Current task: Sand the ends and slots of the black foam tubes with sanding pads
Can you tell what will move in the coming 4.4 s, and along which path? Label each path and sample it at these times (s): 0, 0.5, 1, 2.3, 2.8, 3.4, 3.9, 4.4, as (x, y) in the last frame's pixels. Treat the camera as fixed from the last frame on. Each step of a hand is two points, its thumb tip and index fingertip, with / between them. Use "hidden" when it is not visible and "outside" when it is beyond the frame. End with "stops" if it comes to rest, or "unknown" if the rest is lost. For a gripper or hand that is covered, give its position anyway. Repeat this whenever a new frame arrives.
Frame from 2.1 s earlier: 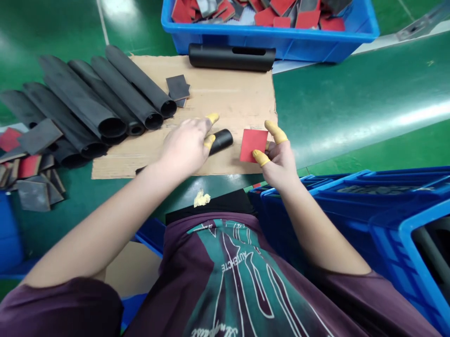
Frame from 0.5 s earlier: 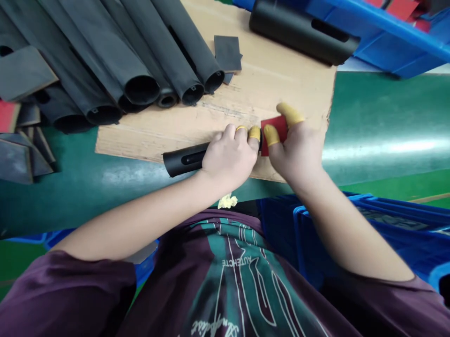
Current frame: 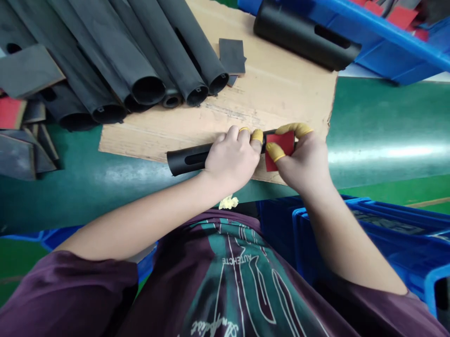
black slotted tube: (224, 153) (224, 150) (222, 151) (221, 150) (221, 149) (215, 155) (220, 152) (217, 150)
red and grey sanding pad: (280, 150) (289, 138) (285, 143) (284, 133) (297, 134) (67, 61) outside outside
left hand: (250, 156)/(251, 146) (250, 153)/(251, 144) (251, 154)/(252, 145) (246, 155)/(245, 143) (248, 154)/(247, 142) (250, 148)/(254, 137) (244, 152)/(243, 147) (243, 158)/(245, 137)
right hand: (269, 139)/(275, 132) (271, 138)/(277, 131) (272, 140)/(279, 132) (287, 122)/(298, 100) (298, 139)/(297, 117) unknown

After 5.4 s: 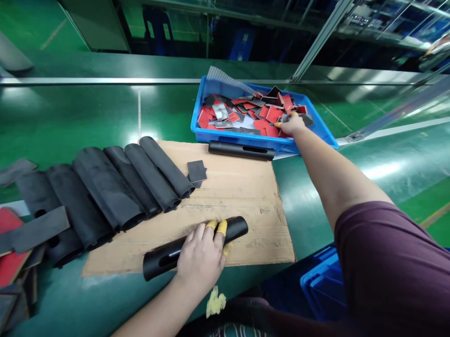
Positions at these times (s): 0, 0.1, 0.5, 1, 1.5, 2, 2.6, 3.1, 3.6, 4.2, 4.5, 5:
bunch of red and grey sanding pads: hidden hidden (289, 118) (301, 109) (316, 97) (257, 171) (252, 179) stops
red and grey sanding pad: hidden hidden hidden hidden hidden hidden (253, 222) (260, 226) (248, 235) (251, 240) (251, 243) (252, 246)
left hand: (217, 244)/(221, 232) (217, 245)/(221, 232) (217, 244)/(220, 231) (217, 247)/(219, 235) (218, 247)/(219, 233) (222, 247)/(221, 231) (228, 247)/(223, 230) (226, 248)/(224, 231) (225, 248)/(225, 235) (228, 247)/(227, 234) (227, 246)/(227, 235) (227, 246)/(228, 238)

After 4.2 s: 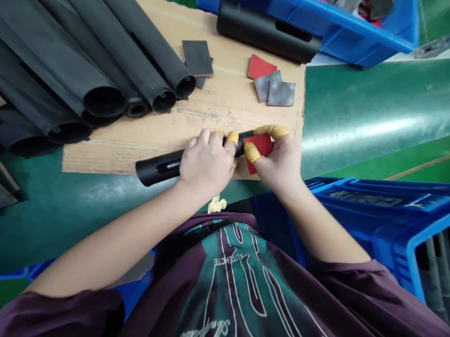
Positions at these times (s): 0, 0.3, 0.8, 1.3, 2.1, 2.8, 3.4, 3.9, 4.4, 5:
black slotted tube: (197, 158) (197, 158) (201, 159) (200, 156) hidden (209, 156) (208, 148) (208, 157) (207, 161) (203, 164)
red and grey sanding pad: (258, 152) (257, 155) (258, 157) (285, 160) (291, 160) (287, 177) (279, 168) (275, 171) (273, 167) (269, 169)
right hand: (247, 141)/(251, 132) (246, 143)/(250, 134) (246, 144)/(254, 138) (270, 151)/(281, 139) (290, 172)/(279, 146) (295, 199)/(267, 165) (279, 186)/(263, 154) (273, 190)/(262, 156) (271, 188)/(258, 154) (266, 187)/(256, 155)

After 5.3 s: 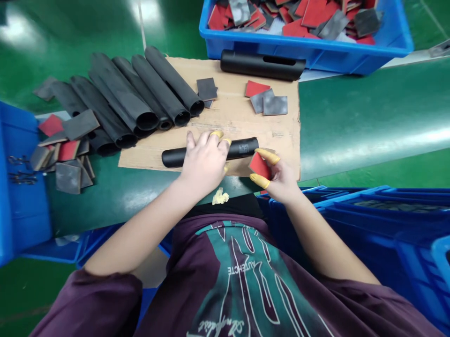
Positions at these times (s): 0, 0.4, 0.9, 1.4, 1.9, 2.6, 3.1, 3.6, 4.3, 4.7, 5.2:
red and grey sanding pad: (259, 166) (264, 150) (256, 150) (248, 147) (256, 140) (247, 148) (252, 139) (242, 149) (243, 141) (257, 135) (240, 151)
left hand: (220, 160)/(224, 146) (233, 158)/(231, 140) (233, 158)/(232, 144) (229, 157)/(232, 145) (230, 157)/(231, 144) (230, 155)/(232, 144) (231, 154)/(231, 142) (228, 153)/(229, 144) (229, 154)/(229, 143) (230, 155)/(230, 141) (227, 152)/(229, 143)
right hand: (249, 176)/(252, 152) (250, 160)/(266, 132) (238, 159)/(251, 133) (243, 151)/(239, 142) (247, 147)/(244, 138) (242, 149)/(240, 140) (243, 148)/(239, 136) (241, 152)/(238, 137) (242, 153)/(239, 140) (247, 148)/(244, 136) (241, 154)/(238, 142)

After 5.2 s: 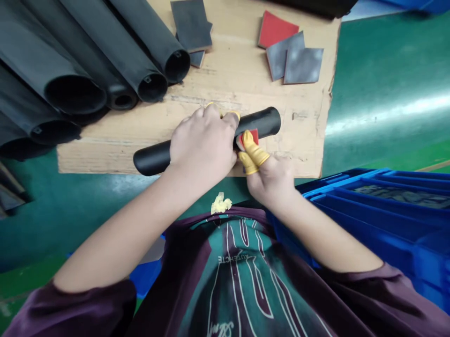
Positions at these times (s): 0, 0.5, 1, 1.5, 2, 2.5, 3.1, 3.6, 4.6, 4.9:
red and grey sanding pad: (247, 142) (277, 123) (267, 118) (249, 140) (280, 118) (256, 135) (252, 137) (267, 124) (255, 136) (249, 141)
left hand: (229, 144)/(230, 129) (232, 148)/(232, 128) (230, 148)/(231, 128) (231, 146)/(232, 128) (233, 149)/(229, 128) (229, 149)/(230, 137) (231, 150)/(232, 140) (228, 145)/(233, 135) (230, 148)/(233, 141) (228, 150)/(231, 141)
right hand: (251, 150)/(245, 128) (262, 142)/(257, 116) (256, 140)/(248, 119) (251, 142)/(245, 121) (266, 131)/(260, 110) (257, 140)/(250, 121) (255, 145)/(247, 124) (258, 144)/(249, 124) (258, 142)/(248, 124) (255, 145)/(247, 126)

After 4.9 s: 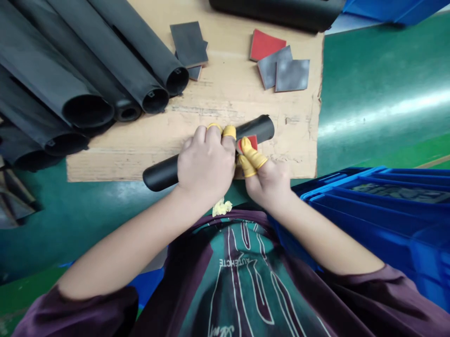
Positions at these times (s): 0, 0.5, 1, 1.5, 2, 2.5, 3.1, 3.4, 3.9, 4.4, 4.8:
black slotted tube: (208, 154) (207, 154) (208, 152) (208, 154) (208, 152) (204, 152) (204, 151) (212, 151) (164, 74) (215, 172) (223, 174)
red and grey sanding pad: (247, 146) (272, 129) (262, 122) (250, 146) (322, 118) (272, 124) (264, 122) (295, 128) (315, 130) (294, 157) (298, 140)
left hand: (228, 155)/(230, 147) (226, 154)/(230, 143) (227, 154)/(229, 141) (225, 154)/(227, 145) (226, 156)/(225, 144) (229, 156)/(223, 140) stops
right hand: (252, 150)/(244, 133) (259, 145)/(251, 126) (256, 144)/(248, 128) (250, 150)/(243, 132) (321, 118)/(320, 98) (260, 144)/(253, 125) (255, 143)/(244, 126) (292, 124)/(282, 117) (314, 131)/(314, 101) (294, 154)/(278, 139) (290, 161)/(291, 128)

